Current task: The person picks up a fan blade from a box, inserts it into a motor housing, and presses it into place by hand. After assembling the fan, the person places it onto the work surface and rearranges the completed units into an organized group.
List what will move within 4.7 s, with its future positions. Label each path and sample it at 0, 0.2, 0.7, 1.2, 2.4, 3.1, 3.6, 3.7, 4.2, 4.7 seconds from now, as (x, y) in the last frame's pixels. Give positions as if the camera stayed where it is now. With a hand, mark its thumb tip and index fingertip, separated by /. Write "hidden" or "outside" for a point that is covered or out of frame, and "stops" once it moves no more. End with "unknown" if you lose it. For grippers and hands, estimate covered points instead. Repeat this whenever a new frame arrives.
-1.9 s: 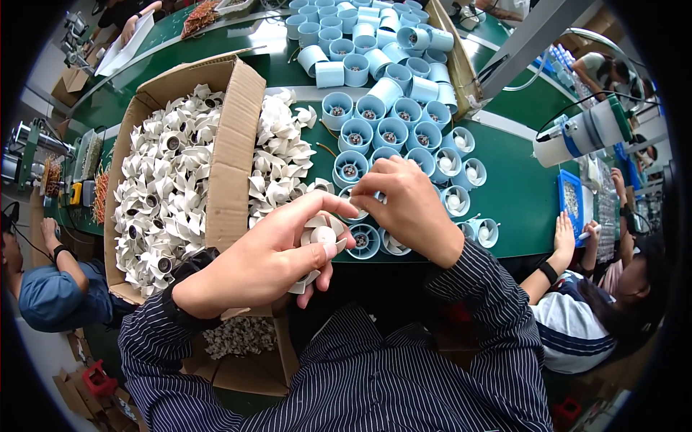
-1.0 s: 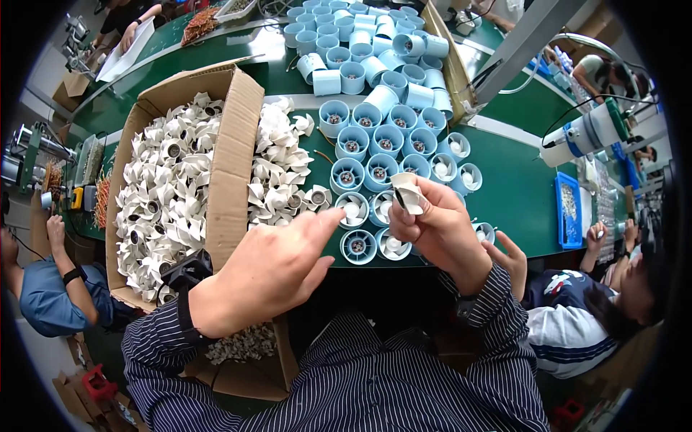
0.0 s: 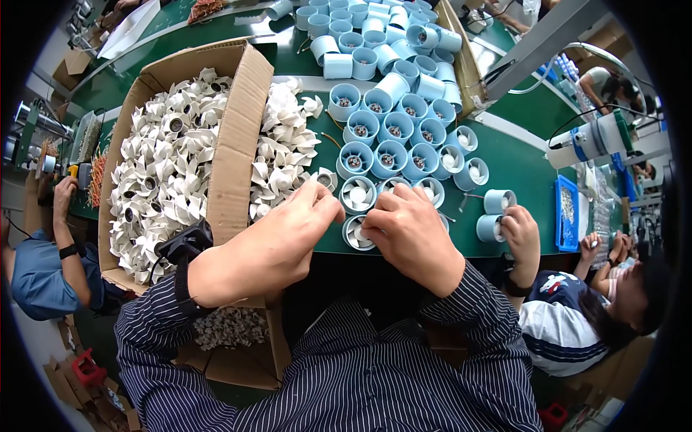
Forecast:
white fan blade: hidden (336, 216) (346, 254) (436, 159) (426, 162) stops
handful of white fan blades: hidden hidden hidden hidden hidden (145, 180) (180, 305) (255, 333) (362, 261) (368, 253)
left hand: (305, 240)/(331, 219) (339, 239)/(365, 200) (345, 254)/(351, 240) (350, 326)/(353, 305) (163, 193)/(145, 154) (154, 184)/(149, 167) (186, 307)/(190, 273) (266, 338)/(272, 300) (363, 252)/(378, 231) (380, 251)/(383, 217)
right hand: (367, 232)/(374, 227) (369, 235)/(376, 219) (358, 263)/(370, 245) (450, 157)/(452, 155) (439, 180)/(443, 177) (440, 188)/(443, 187) (439, 203)/(442, 198) (438, 223)/(441, 208) (389, 269)/(393, 258) (403, 231)/(408, 225)

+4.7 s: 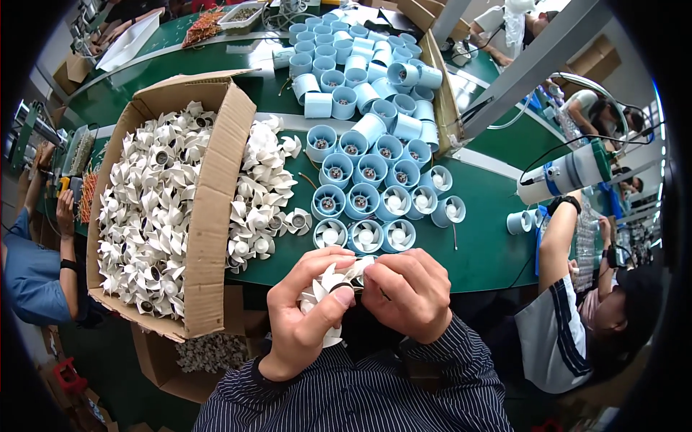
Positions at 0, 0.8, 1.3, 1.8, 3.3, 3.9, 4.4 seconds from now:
white fan blade: (362, 270) (409, 175) stops
white fan blade: hidden hidden hidden (389, 197) (361, 201) stops
white fan blade: hidden hidden hidden hidden (346, 251) (375, 168) (371, 171)
left hand: (343, 292)/(348, 259) (337, 278)/(355, 290) (335, 241)/(360, 270) (334, 247)/(372, 269) (332, 242)/(365, 264) (319, 228)/(354, 238) (339, 239)/(363, 246)
right hand: (369, 272)/(372, 268) (417, 171)/(420, 170) (389, 214)/(394, 198) (402, 193)/(407, 187) (366, 265)/(361, 249) (386, 159)/(391, 158) (373, 167)/(379, 161)

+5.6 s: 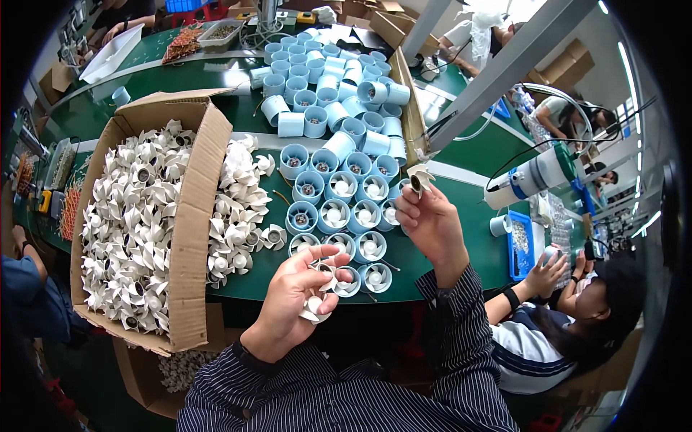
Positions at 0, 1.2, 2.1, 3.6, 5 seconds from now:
white fan blade: (419, 179) (393, 166) hidden (389, 168) (389, 168)
white fan blade: hidden (346, 264) (367, 161) stops
white fan blade: hidden (311, 311) (301, 268) (310, 213) (325, 211)
light blue motor housing: (345, 281) (345, 281) (345, 281) (345, 281) (361, 280)
light blue motor housing: (304, 245) (304, 245) (304, 245) (304, 245) (325, 249)
light blue motor housing: (339, 247) (339, 247) (339, 247) (339, 247) (357, 250)
left hand: (326, 278)/(333, 254) (333, 257)/(350, 241) (284, 243)/(297, 240) (308, 291)/(313, 294) (337, 304)/(330, 232)
right hand: (426, 185)/(419, 189) (391, 169)/(394, 159) (374, 156)/(378, 156) (320, 204)/(323, 200) (364, 299)/(383, 258)

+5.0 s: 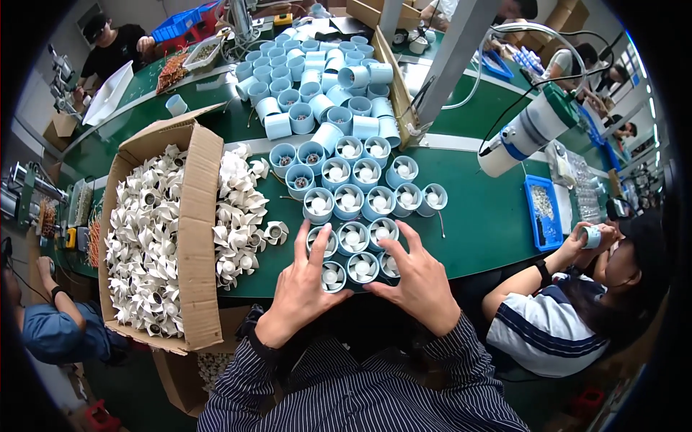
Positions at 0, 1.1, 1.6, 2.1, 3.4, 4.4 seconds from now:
light blue motor housing: (330, 276) (470, 232) (470, 232) (470, 232) hidden hidden
light blue motor housing: (362, 268) (482, 211) (482, 211) (482, 211) hidden hidden
light blue motor housing: (391, 265) (503, 219) (503, 219) (503, 219) hidden hidden
light blue motor housing: (321, 241) (458, 207) (458, 207) (458, 207) hidden hidden
light blue motor housing: (353, 238) (470, 182) (470, 182) (470, 182) hidden hidden
light blue motor housing: (383, 233) (492, 195) (492, 195) (492, 195) hidden hidden
light blue motor housing: (318, 203) (318, 203) (333, 207) (378, 225) hidden hidden
light blue motor housing: (348, 149) (348, 149) (369, 157) (390, 165) hidden hidden
light blue motor housing: (376, 149) (376, 149) (396, 156) (414, 163) hidden hidden
left hand: (345, 294)/(325, 224) (333, 242)/(303, 201) (359, 224)/(321, 166) (395, 241)/(379, 170) (451, 194)/(430, 156) (287, 306)/(275, 267)
right hand: (370, 287)/(384, 242) (385, 207)/(390, 184) (339, 163)/(346, 157) (391, 182)/(398, 176) (438, 240)/(466, 239) (400, 243)/(410, 220)

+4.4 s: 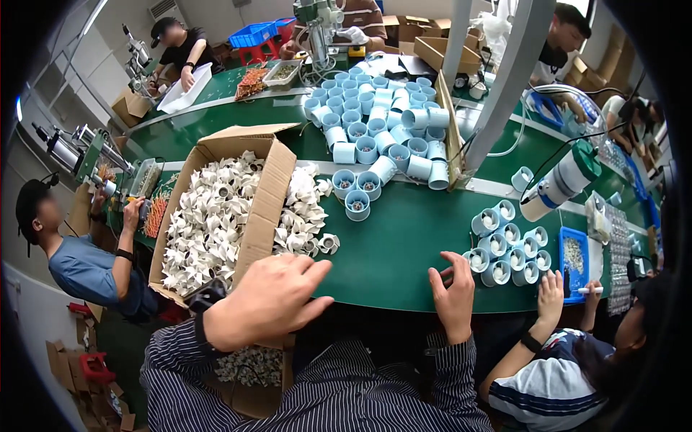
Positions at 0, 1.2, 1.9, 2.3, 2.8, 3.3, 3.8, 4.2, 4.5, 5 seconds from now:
handful of white fan blades: hidden hidden (237, 178) (200, 168) (312, 214) (351, 270) (351, 278) (353, 283) (357, 287) (362, 278)
white fan blade: hidden hidden hidden hidden hidden (385, 277) (461, 272) (434, 265) (414, 268) (406, 270)
light blue motor housing: (357, 204) (408, 268) stops
light blue motor housing: (344, 183) (401, 239) stops
light blue motor housing: (368, 185) (429, 248) stops
left hand: (325, 301)/(324, 268) (242, 193)/(243, 162) (237, 187)/(241, 168) (207, 164)/(204, 156) (322, 215)/(325, 199) (377, 266)/(380, 260) (370, 291)/(375, 272) (360, 299)/(371, 276) (351, 295)/(367, 276) (355, 290)/(371, 264)
right hand: (434, 273)/(446, 253) (428, 260)/(429, 251) (405, 301)/(407, 295) (399, 314)/(397, 307) (383, 286)/(382, 269) (401, 283)/(399, 272) (464, 272)/(457, 271) (444, 263)/(449, 265) (427, 267)/(431, 266) (414, 273)/(418, 268)

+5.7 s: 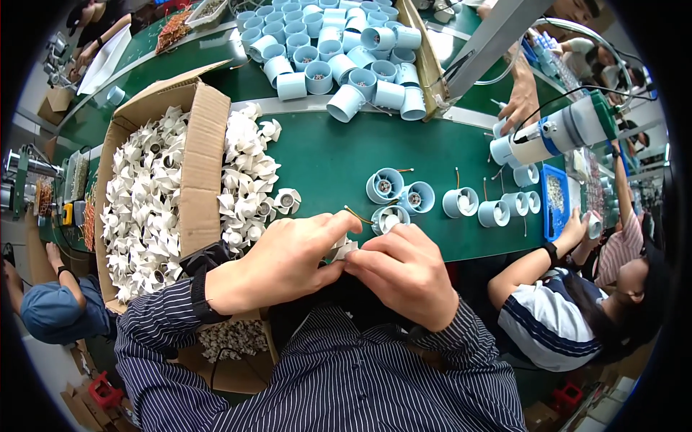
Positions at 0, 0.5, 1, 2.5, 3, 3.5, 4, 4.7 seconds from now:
handful of white fan blades: (341, 251) (322, 250) (323, 257) (320, 266) hidden hidden hidden hidden
white fan blade: (390, 221) (390, 221) (390, 221) (390, 221) (390, 221) (390, 221) (388, 222) (448, 224)
white fan blade: (347, 248) (464, 211) (421, 200) (416, 198) hidden hidden hidden hidden
white fan blade: hidden hidden hidden (356, 229) (391, 184) (386, 185) (382, 185) (451, 195)
light blue motor housing: (389, 220) (389, 220) (389, 220) (389, 220) (389, 220) (389, 220) (388, 222) (446, 225)
light blue motor housing: (385, 186) (385, 186) (385, 186) (385, 186) (385, 186) (385, 186) (385, 185) (453, 196)
light blue motor housing: (416, 198) (416, 198) (416, 198) (416, 198) hidden hidden hidden (474, 185)
left hand: (339, 264)/(352, 230) (335, 266)/(341, 231) (341, 273)/(342, 240) (342, 264)/(359, 210) (312, 276)/(323, 264) (301, 280)/(298, 277) (294, 284)/(322, 253) (293, 277)/(321, 258)
right hand: (356, 268)/(354, 256) (460, 217)/(459, 223) (434, 197)/(435, 194) (373, 238)/(376, 223) (405, 178)/(407, 176) (394, 179)/(399, 179) (400, 210)/(398, 194) (459, 215)/(458, 208)

